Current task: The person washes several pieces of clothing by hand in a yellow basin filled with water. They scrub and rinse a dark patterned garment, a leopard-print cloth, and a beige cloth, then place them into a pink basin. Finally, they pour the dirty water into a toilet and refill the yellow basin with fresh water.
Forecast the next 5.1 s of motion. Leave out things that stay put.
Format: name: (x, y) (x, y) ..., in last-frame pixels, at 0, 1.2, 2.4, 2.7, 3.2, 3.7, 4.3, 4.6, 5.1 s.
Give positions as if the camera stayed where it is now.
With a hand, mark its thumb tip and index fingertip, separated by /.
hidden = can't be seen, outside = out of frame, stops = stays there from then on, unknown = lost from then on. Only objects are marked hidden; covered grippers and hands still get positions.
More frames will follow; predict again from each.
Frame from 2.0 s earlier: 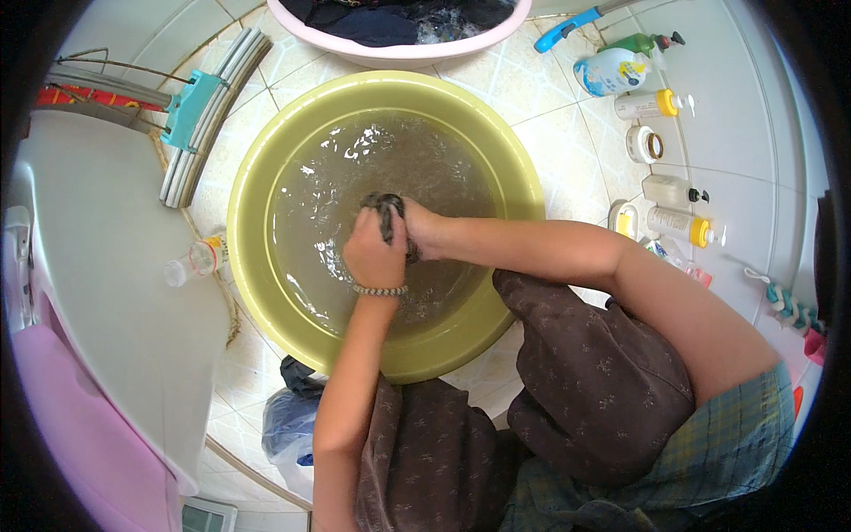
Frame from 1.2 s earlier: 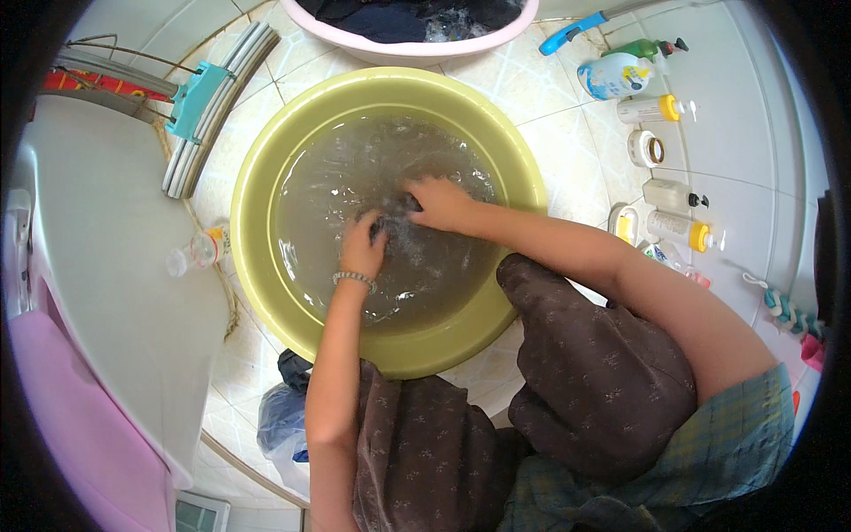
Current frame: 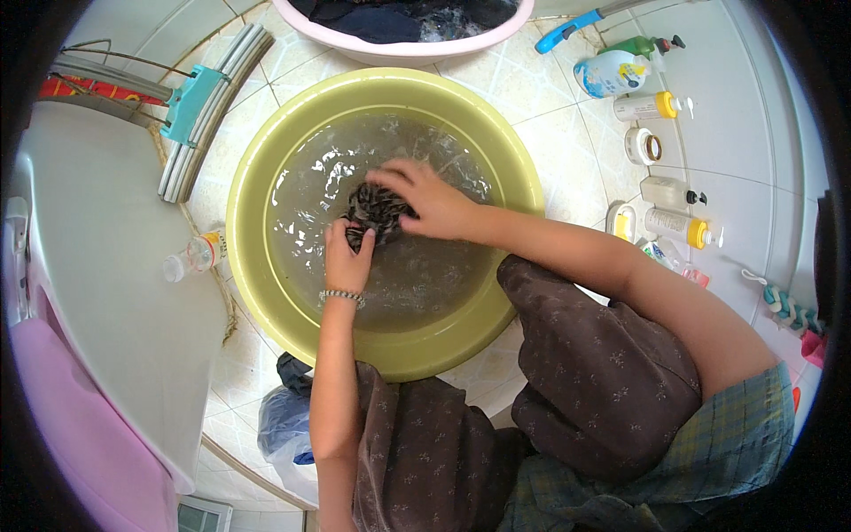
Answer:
leopard-print cloth: (376, 213) (400, 220) (401, 223) (409, 224) (373, 210) (401, 230) (410, 228) (376, 211) (398, 225)
left hand: (359, 230)/(343, 222) (402, 212)/(390, 220) (431, 232)/(410, 224) (420, 223)/(410, 227) (358, 230)/(341, 229) (379, 235)/(365, 212) (409, 226)/(397, 222) (357, 231)/(337, 212) (372, 216)/(376, 215)
right hand: (404, 217)/(379, 183) (393, 201)/(385, 219) (399, 184)/(385, 212) (399, 193)/(387, 210) (408, 219)/(377, 187) (411, 215)/(398, 212) (395, 204)/(384, 221) (406, 204)/(390, 183) (398, 180)/(384, 210)

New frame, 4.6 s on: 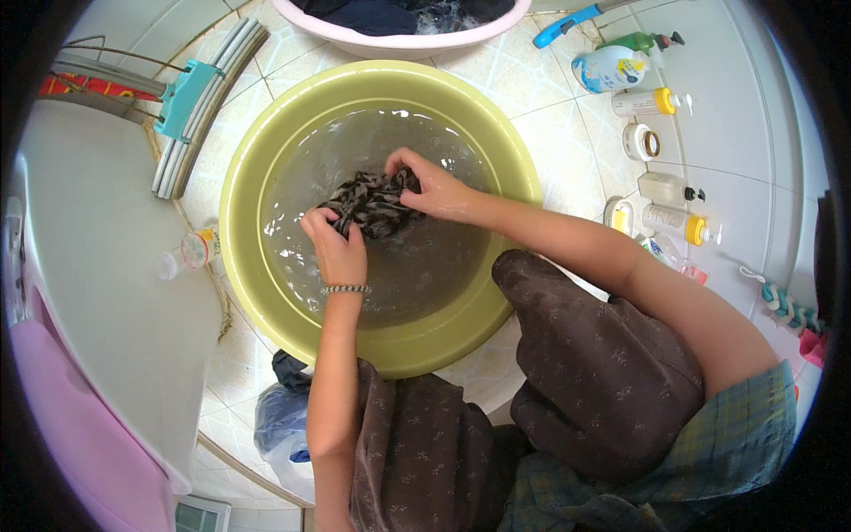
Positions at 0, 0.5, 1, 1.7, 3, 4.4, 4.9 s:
leopard-print cloth: (372, 205) (395, 219) (416, 229) (345, 240) (367, 259) hidden hidden
left hand: (353, 225)/(333, 206) (369, 210)/(373, 209) (412, 209)/(401, 225) (295, 235)/(335, 201) (310, 245)/(359, 189) (355, 266)/(373, 236) (365, 258)/(384, 232)
right hand: (403, 198)/(386, 176) (395, 174)/(380, 205) (388, 200)/(384, 219) (355, 254)/(338, 190) (376, 331)/(370, 331) (368, 311)/(381, 303) (370, 309)/(379, 299)

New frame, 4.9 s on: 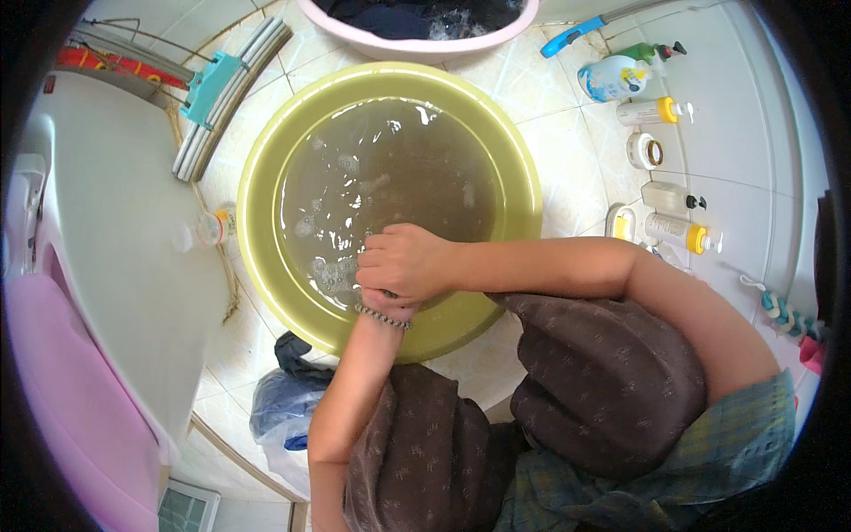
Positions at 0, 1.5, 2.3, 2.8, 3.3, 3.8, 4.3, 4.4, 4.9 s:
clear plastic bag: (282, 420) (282, 420) (282, 420) (344, 426) (344, 461) stops
dark dirty sock: hidden hidden hidden hidden hidden (359, 475) (391, 529) (419, 520) (456, 489)
left hand: (371, 243)/(390, 221) (366, 242)/(399, 221) (291, 523)/(267, 515) (374, 436)/(365, 429) (327, 391)/(327, 394) (361, 484)/(358, 484) outside (422, 525)/(415, 525) (388, 449)/(374, 446)
right hand: (373, 289)/(382, 280) (415, 40)/(420, 37) (388, 142)/(355, 130) (274, 467)/(253, 459) (304, 489)/(285, 480) (326, 483)/(313, 476) (347, 491)/(333, 487) (350, 488)/(335, 483) (372, 450)/(351, 441)

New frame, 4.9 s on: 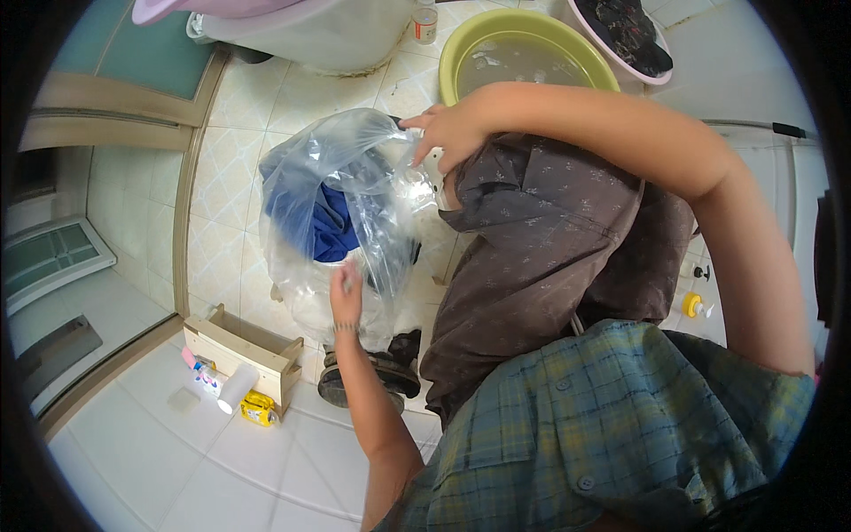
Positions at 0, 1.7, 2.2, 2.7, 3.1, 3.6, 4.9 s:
clear plastic bag: (346, 219) (326, 244) (318, 232) (308, 251) stops
blue buttoned garment: (316, 213) (288, 280) (292, 290) (276, 356) (249, 372) (253, 344) (329, 226)
beige cloth face mask: hidden (438, 252) (398, 274) (366, 291) (312, 282) (354, 124) (684, 59)
left hand: (358, 278)/(347, 267) (149, 334)/(161, 358) (205, 391)/(198, 379) (201, 517)/(173, 476) (169, 528)/(154, 514) (157, 515)/(152, 510) (545, 60)/outside
right hand: (438, 167)/(412, 164) (349, 75)/(308, 54) (379, 231)/(373, 230) (388, 271)/(386, 257) (327, 263)/(329, 255) (366, 106)/(362, 136) (650, 74)/(596, 3)

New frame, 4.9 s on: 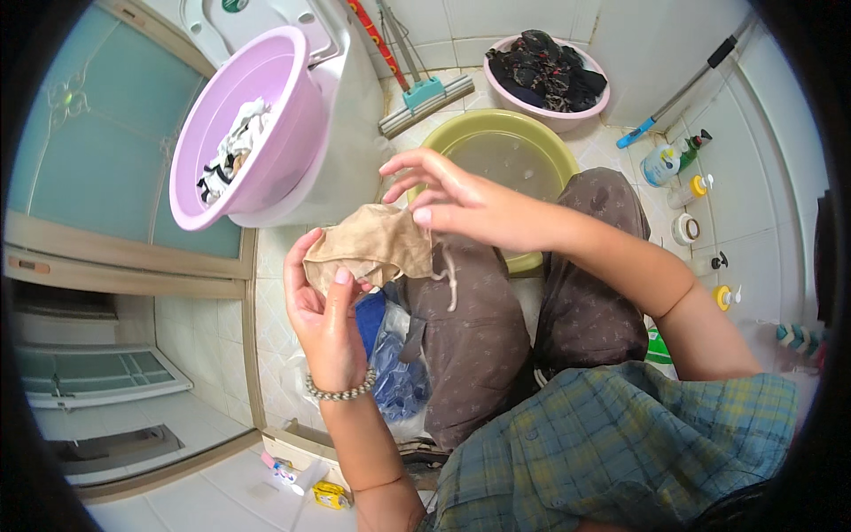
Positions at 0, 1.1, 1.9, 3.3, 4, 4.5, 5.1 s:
beige cloth face mask: (371, 247) (507, 205) (488, 160) (484, 168) (494, 157) (472, 130) (495, 164)
left hand: (349, 268)/(317, 234) (427, 174)/(440, 169) (448, 163)/(452, 162) (440, 147)/(443, 150) (453, 169)/(454, 166) (433, 152)/(433, 149) (387, 217)/(382, 218)
right hand: (416, 227)/(388, 188) (573, 195)/(550, 177) (524, 147)/(517, 147) (510, 143)/(505, 144) (528, 153)/(521, 144) (539, 116)/(540, 114) (621, 106)/(618, 96)

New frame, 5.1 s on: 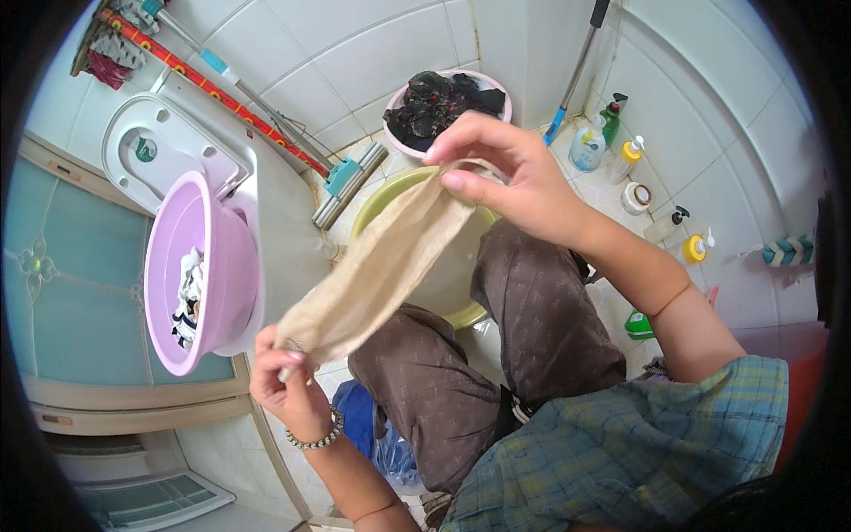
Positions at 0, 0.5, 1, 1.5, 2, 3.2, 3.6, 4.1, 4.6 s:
clear plastic bag: (392, 452) (392, 452) (392, 452) (392, 452) (392, 452) (392, 452) (392, 452) (392, 452) (446, 436)
blue buttoned garment: (362, 423) (362, 423) (362, 423) (362, 423) (362, 423) (386, 425) (307, 483) (299, 415) (302, 407)
beige cloth face mask: (379, 269) (313, 360) (126, 367) (195, 358) (206, 375) stops
left hand: (298, 356)/(295, 359) (215, 395)/(217, 381) (113, 368)/(107, 354) (229, 381)/(214, 362) (319, 458)/(306, 454) (383, 452)/(362, 455) (277, 512)/(263, 499) (388, 481)/(375, 462) (457, 434)/(440, 423)
right hand: (453, 182)/(445, 175) (419, 220)/(407, 215) (472, 189)/(460, 192) (451, 182)/(443, 190) (454, 184)/(441, 189) (414, 259)/(404, 267) (359, 427)/(300, 406) (280, 474)/(251, 453) (257, 378)/(253, 382)

